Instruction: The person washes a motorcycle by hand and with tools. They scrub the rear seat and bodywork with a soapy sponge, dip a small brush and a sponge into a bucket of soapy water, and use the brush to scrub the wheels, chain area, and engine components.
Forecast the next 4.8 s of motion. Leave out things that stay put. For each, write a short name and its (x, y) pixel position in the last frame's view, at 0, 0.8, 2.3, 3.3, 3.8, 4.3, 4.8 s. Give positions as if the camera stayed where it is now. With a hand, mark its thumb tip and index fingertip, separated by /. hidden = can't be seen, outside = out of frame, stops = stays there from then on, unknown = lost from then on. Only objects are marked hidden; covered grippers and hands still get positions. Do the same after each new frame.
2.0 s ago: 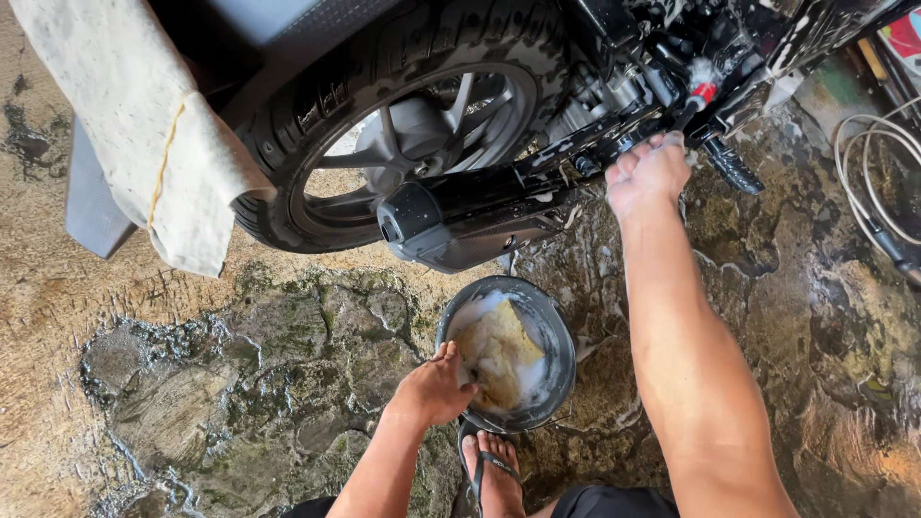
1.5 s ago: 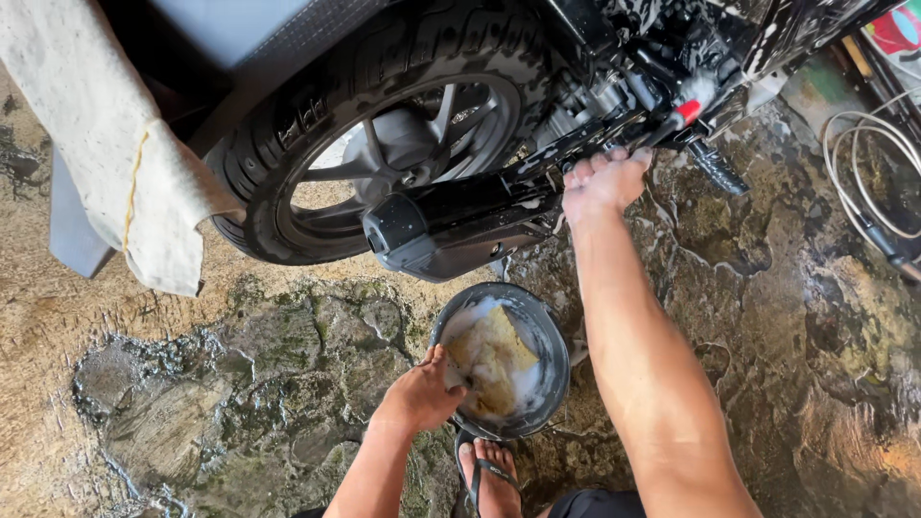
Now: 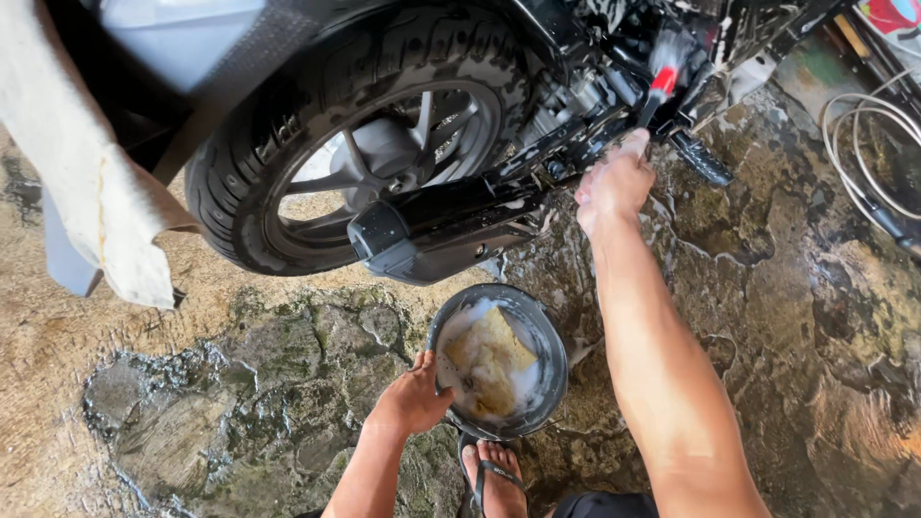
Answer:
small brush with red collar and black handle: (655, 98) (670, 96) (576, 108) (561, 310) (477, 337) (559, 280) (565, 114)
left hand: (453, 388)/(429, 346) (451, 388)/(428, 350) (451, 381)/(426, 346) (441, 380)/(414, 349) (439, 386)/(413, 362) (450, 375)/(426, 346) (452, 368)/(429, 340)
right hand: (653, 134)/(619, 166) (659, 134)/(623, 159) (594, 125)/(606, 131) (599, 335)/(594, 323) (485, 355)/(476, 348) (587, 293)/(583, 290) (575, 135)/(580, 119)

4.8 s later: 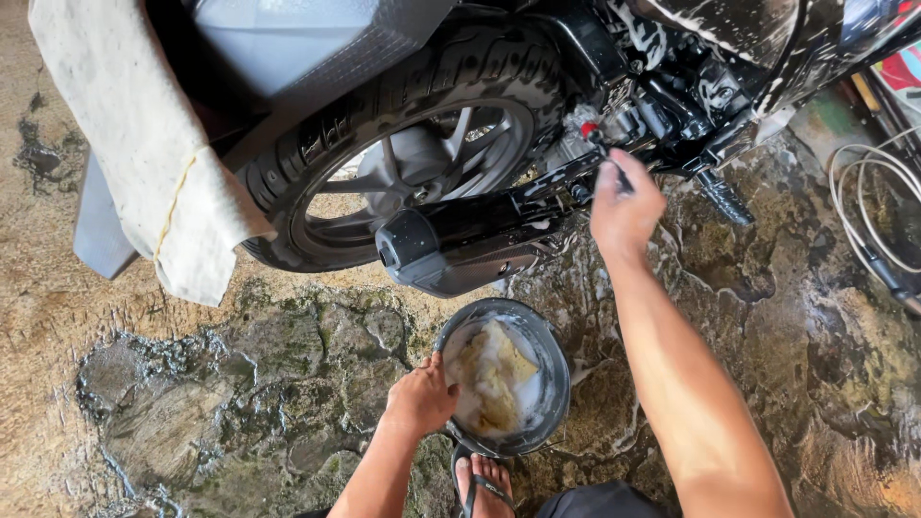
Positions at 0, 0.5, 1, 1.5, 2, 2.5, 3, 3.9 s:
small brush with red collar and black handle: (599, 145) (584, 129) (590, 125) (582, 122) (580, 113) (573, 129) stops
right hand: (607, 167)/(613, 152) (555, 159)/(567, 146) (557, 156)/(569, 150) (548, 162)/(566, 146) (560, 145)/(567, 148) (558, 149)/(562, 147) (564, 153)/(565, 139) (572, 141)/(572, 133)

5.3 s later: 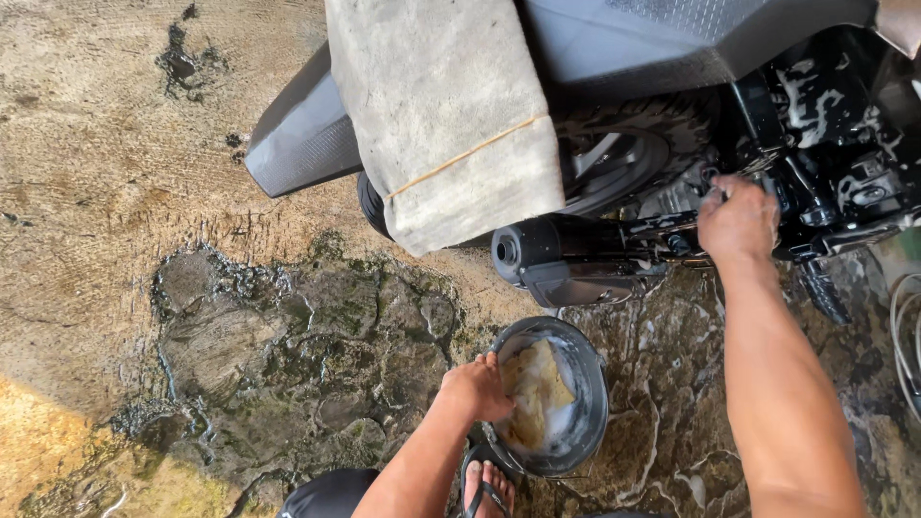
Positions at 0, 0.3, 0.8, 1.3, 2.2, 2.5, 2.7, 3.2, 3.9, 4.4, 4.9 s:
small brush with red collar and black handle: (718, 189) (703, 195) (705, 194) (702, 188) (715, 190) (714, 195) (711, 175) (711, 197) (688, 177) (697, 180) (708, 188)
right hand: (716, 191)/(712, 177) (690, 208)/(687, 194) (695, 202)/(688, 191) (697, 196)/(691, 185) (700, 202)/(704, 196) (696, 210)/(706, 193) (705, 198)/(708, 183) (713, 205)/(709, 192) (663, 203)/(655, 194) (691, 190)/(688, 179) (700, 198)/(696, 188)

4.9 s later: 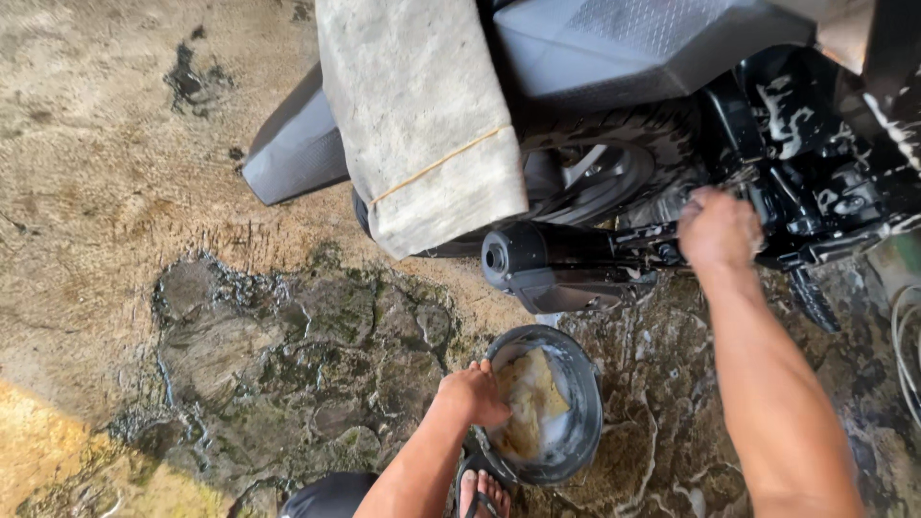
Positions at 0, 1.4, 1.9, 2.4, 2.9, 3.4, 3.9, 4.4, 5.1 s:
small brush with red collar and black handle: (696, 201) (702, 194) (700, 204) (707, 209) (699, 206) (701, 199) (703, 192) (705, 184) (707, 201)
right hand: (689, 210)/(686, 201) (696, 202)/(685, 204) (718, 214)/(685, 212) (716, 234)/(698, 228) (710, 214)/(689, 207) (687, 207)/(676, 203) (695, 184)/(707, 170) (717, 182)/(703, 180) (699, 196)/(690, 191)

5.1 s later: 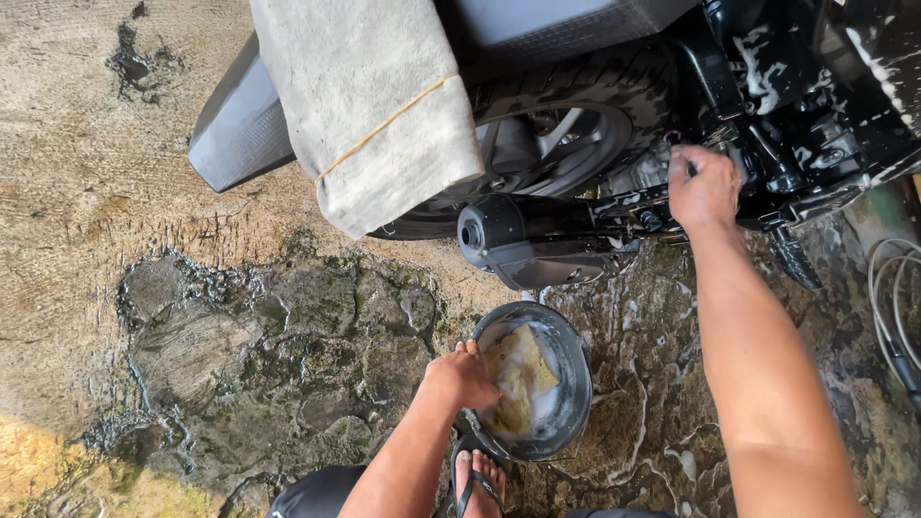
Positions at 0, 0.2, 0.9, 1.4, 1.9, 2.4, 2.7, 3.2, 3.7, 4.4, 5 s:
small brush with red collar and black handle: (686, 161) (676, 165) (667, 162) (674, 158) (664, 159) (662, 161) (653, 154) (672, 147) (684, 171) (748, 271) (519, 372)
left hand: (494, 389)/(472, 343) (493, 391)/(471, 343) (492, 389)/(470, 343) (492, 386)/(474, 339) (493, 387)/(471, 341) (490, 389)/(469, 342) (491, 390)/(469, 342) (489, 393)/(479, 345) (490, 389)/(477, 343) (500, 365)/(468, 331) (470, 362)/(462, 335)
right hand: (679, 156)/(670, 151) (671, 164)/(659, 160) (664, 158)/(657, 152) (674, 153)/(671, 148) (653, 157)/(651, 155) (653, 160)/(647, 157) (647, 160)/(639, 156) (666, 158)/(659, 154) (690, 173)/(675, 171) (784, 314)/(766, 305) (539, 380)/(534, 375)

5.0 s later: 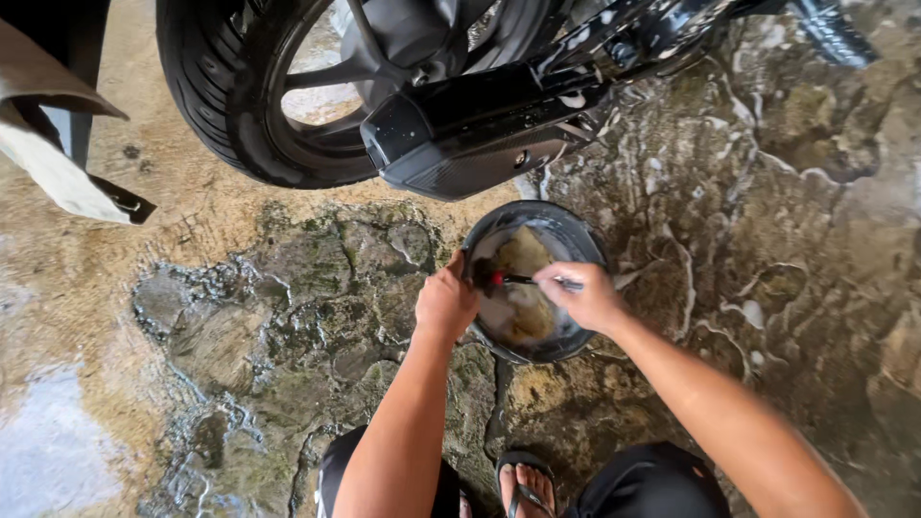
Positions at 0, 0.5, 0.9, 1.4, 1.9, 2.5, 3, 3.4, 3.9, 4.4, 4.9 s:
small brush with red collar and black handle: (518, 279) (517, 289) (529, 288) (501, 315) stops
yellow soapy sponge: (527, 273) (528, 275) (548, 274) (535, 270) (547, 246) (512, 283) (505, 267) (520, 247) (505, 141) (561, 118) (518, 143)
left hand: (467, 283)/(456, 257) (464, 297)/(457, 254) (465, 295)/(456, 252) (454, 291)/(453, 250) (437, 298)/(427, 256) (466, 313)/(441, 271) (473, 312)/(449, 269) (467, 296)/(441, 253) (433, 297)/(404, 260) (432, 300)/(401, 261) (431, 307)/(400, 270)
right hand: (543, 281)/(537, 278) (508, 311)/(507, 260) (542, 285)/(532, 258) (530, 282)/(524, 251) (550, 256)/(557, 228) (499, 282)/(502, 278) (502, 286)/(510, 262) (522, 251)/(532, 236) (491, 156)/(495, 153) (572, 100)/(555, 97) (498, 164)/(492, 96)

